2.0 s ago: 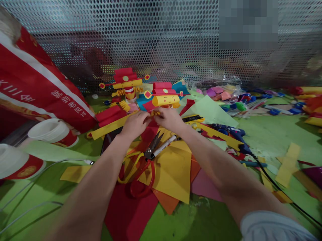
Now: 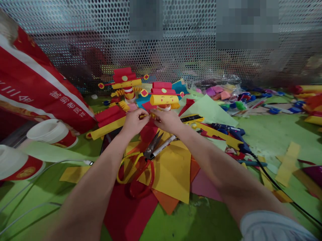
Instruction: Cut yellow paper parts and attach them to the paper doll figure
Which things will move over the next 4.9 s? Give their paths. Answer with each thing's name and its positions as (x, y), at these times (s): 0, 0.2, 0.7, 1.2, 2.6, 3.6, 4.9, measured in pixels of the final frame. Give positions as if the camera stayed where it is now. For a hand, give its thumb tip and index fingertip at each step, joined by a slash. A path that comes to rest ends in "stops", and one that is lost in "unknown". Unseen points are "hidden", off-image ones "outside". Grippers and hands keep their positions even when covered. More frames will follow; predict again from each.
left hand: (148, 117)/(148, 119) (150, 118)/(149, 119) (150, 117)/(150, 119) (150, 120)/(151, 123) (149, 121)/(149, 124) stops

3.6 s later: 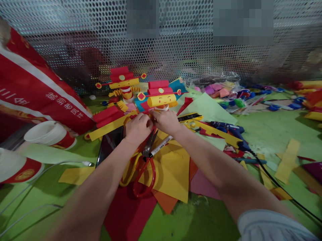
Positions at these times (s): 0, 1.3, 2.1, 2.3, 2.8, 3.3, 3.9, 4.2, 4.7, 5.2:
paper doll with red hat and yellow face: (161, 100) (161, 100) (161, 100) (161, 100) (161, 100) (161, 101) (161, 101) (161, 100) (158, 100) (148, 103)
left hand: (147, 121)/(147, 125) (148, 121)/(148, 125) (147, 120)/(147, 123) (147, 120)/(148, 121) (147, 118)/(148, 119) (155, 119)/(147, 119) (154, 117)/(148, 120) (153, 114)/(146, 119) (153, 113)/(147, 117) (152, 112)/(147, 116)

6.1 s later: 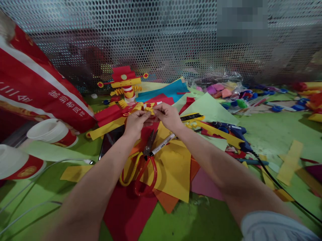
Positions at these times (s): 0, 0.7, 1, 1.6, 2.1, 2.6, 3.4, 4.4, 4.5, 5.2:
paper doll with red hat and yellow face: (152, 106) (151, 108) (147, 109) (147, 107) (156, 93) (155, 97) (159, 98) stops
left hand: (152, 111)/(149, 115) (141, 110)/(146, 116) (135, 108)/(144, 118) (136, 105)/(144, 115) (138, 103)/(146, 109) (145, 119)/(146, 122) (134, 103)/(137, 103) (175, 152)/(177, 157) (175, 151)/(176, 156) (179, 158)/(175, 158)
right hand: (153, 112)/(153, 112) (159, 106)/(156, 106) (155, 104)/(155, 101) (156, 118)/(157, 110) (155, 113)/(163, 103) (153, 115)/(162, 107) (157, 134)/(159, 133) (177, 151)/(178, 151) (177, 151)/(179, 152) (181, 157)/(180, 159)

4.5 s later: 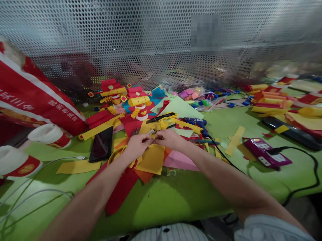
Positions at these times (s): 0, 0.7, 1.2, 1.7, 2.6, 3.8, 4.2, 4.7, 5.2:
small yellow paper piece: (152, 139) (150, 141) (149, 135) (150, 135) (150, 136) (149, 132) (149, 132) (147, 130) (141, 125)
blue hot glue gun: (197, 123) (197, 123) (197, 123) (200, 121) (201, 103) (166, 122) (194, 108) (189, 111) (176, 121)
red paper scrap: hidden hidden hidden hidden (193, 80) (165, 115) (162, 117) stops
left hand: (151, 141)/(152, 145) (153, 145)/(150, 145) (150, 139)/(149, 141) (150, 138)/(149, 137) (152, 137)/(150, 137) (151, 135)/(147, 135) (151, 135)/(148, 136) (149, 133)/(147, 134) (143, 130)/(142, 134)
right hand: (153, 142)/(156, 143) (154, 144)/(154, 146) (193, 121)/(197, 123) (197, 123)/(202, 129) (195, 114)/(196, 115) (158, 134)/(164, 136) (181, 115)/(184, 117) (179, 119)/(181, 118) (167, 132)/(173, 137)

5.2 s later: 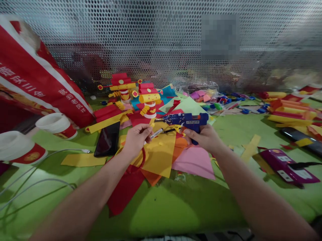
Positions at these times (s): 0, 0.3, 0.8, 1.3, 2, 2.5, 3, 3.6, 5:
small yellow paper piece: (152, 122) (152, 123) (152, 122) (152, 122) (152, 122) (140, 120) (138, 118) (139, 116) hidden
blue hot glue gun: (191, 120) (188, 123) (186, 124) (187, 124) (189, 122) (226, 116) (219, 126) stops
left hand: (155, 127)/(152, 131) (155, 127)/(152, 130) (154, 128)/(153, 130) (154, 128)/(153, 130) (152, 127)/(152, 130) (140, 122)/(140, 123) (137, 120)/(137, 122) (137, 119)/(139, 119) (139, 119)/(141, 120)
right hand: (181, 131)/(186, 137) (179, 132)/(185, 138) (177, 133)/(181, 135) (177, 134)/(182, 135) (180, 131)/(188, 136) (220, 114)/(219, 121) (203, 107)/(206, 113) (148, 119)/(142, 111) (147, 121)/(139, 114)

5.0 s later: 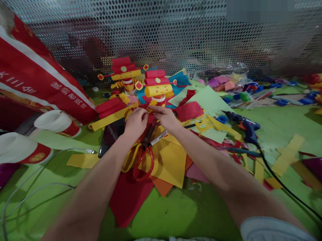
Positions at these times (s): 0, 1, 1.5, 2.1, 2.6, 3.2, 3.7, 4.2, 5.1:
left hand: (145, 115)/(148, 115) (144, 115)/(147, 116) (144, 115)/(146, 115) (144, 116)/(146, 114) (143, 116)/(147, 115) (143, 117)/(145, 114) (144, 116)/(145, 115) (143, 116)/(146, 115) (144, 118)/(141, 111)

